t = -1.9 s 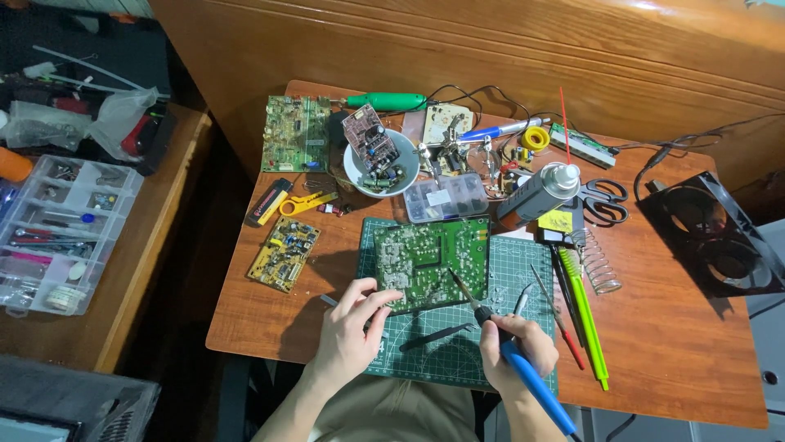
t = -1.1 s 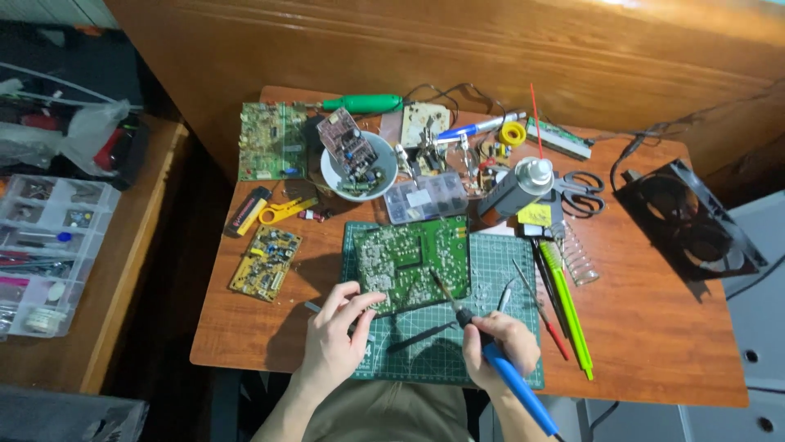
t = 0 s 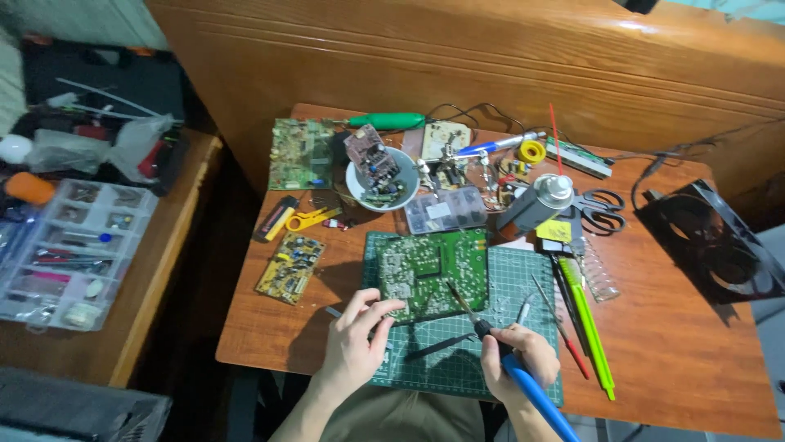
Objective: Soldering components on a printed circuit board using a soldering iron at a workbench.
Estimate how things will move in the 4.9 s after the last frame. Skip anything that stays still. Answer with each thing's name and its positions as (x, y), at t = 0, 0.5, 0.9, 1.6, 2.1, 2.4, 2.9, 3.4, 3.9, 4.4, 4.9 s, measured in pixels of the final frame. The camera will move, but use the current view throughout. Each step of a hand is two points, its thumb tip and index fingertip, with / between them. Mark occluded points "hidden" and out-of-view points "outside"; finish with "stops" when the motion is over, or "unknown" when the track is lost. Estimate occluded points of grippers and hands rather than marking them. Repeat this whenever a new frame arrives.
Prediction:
blue soldering iron: (509, 362) (497, 368) (507, 365) (507, 368) (494, 368) stops
right hand: (489, 336)/(495, 336) (476, 340)/(480, 343) (488, 340)/(492, 341) (485, 342)/(489, 347) (472, 343)/(476, 345) (468, 340)/(472, 343) (471, 341)/(475, 343) (465, 340)/(472, 339) (469, 341)/(478, 337) (471, 341)/(479, 345) (472, 342)/(480, 344)

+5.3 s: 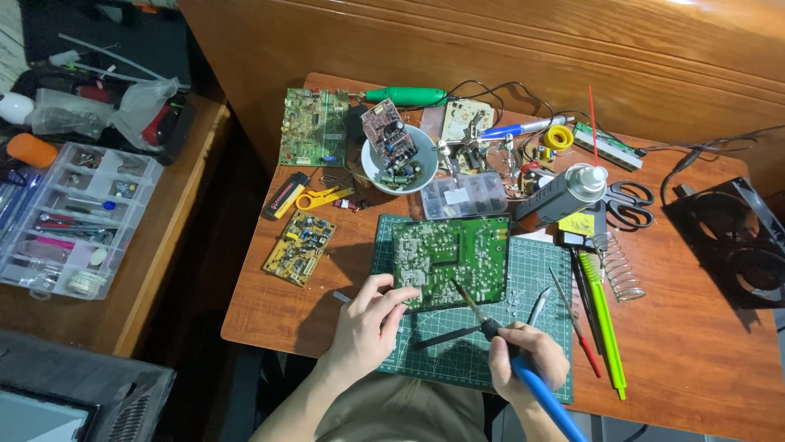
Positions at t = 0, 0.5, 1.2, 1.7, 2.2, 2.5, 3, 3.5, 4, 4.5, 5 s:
blue soldering iron: (519, 361) (511, 363) (507, 367) (503, 367) (503, 367) (504, 366) (506, 367) (508, 366) (505, 367) (507, 366) (516, 361)
right hand: (499, 336)/(503, 337) (491, 339)/(495, 348) (487, 340)/(489, 346) (481, 347)/(483, 342) (480, 345)/(482, 342) (484, 342)/(482, 343) (483, 350)/(485, 343) (485, 345)/(485, 342) (481, 351)/(483, 341) (486, 344)/(485, 341) (495, 336)/(500, 337)

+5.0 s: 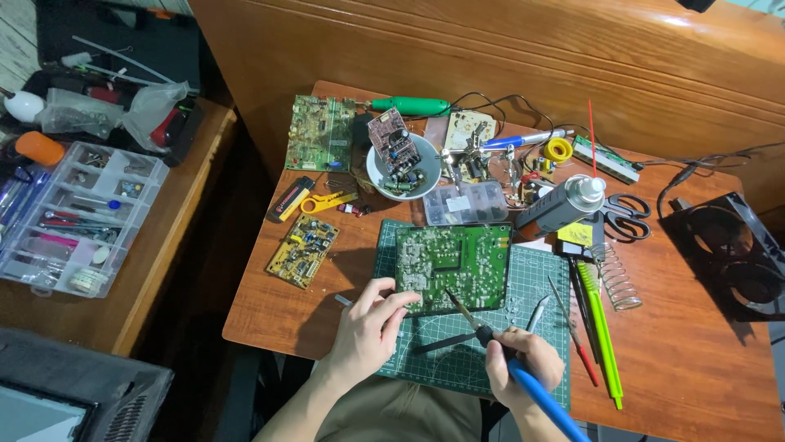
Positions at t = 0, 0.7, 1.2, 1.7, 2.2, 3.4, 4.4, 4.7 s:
left hand: (401, 308)/(415, 300) (403, 309)/(416, 300) (402, 311)/(415, 300) (403, 311)/(416, 301) (403, 310)/(415, 301) (401, 308)/(415, 297) (404, 299)/(424, 274) (404, 297)/(427, 280)

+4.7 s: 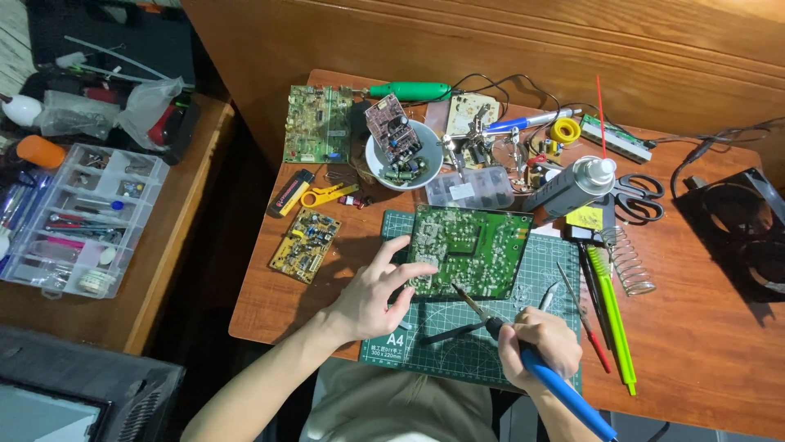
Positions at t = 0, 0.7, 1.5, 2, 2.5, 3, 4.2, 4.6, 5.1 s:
right hand: (507, 326)/(513, 345) (505, 324)/(511, 346) (506, 323)/(512, 345) (500, 321)/(505, 344) (499, 324)/(498, 338) (496, 322)/(498, 343) (493, 323)/(499, 339) (510, 318)/(517, 338) (509, 316)/(521, 340)

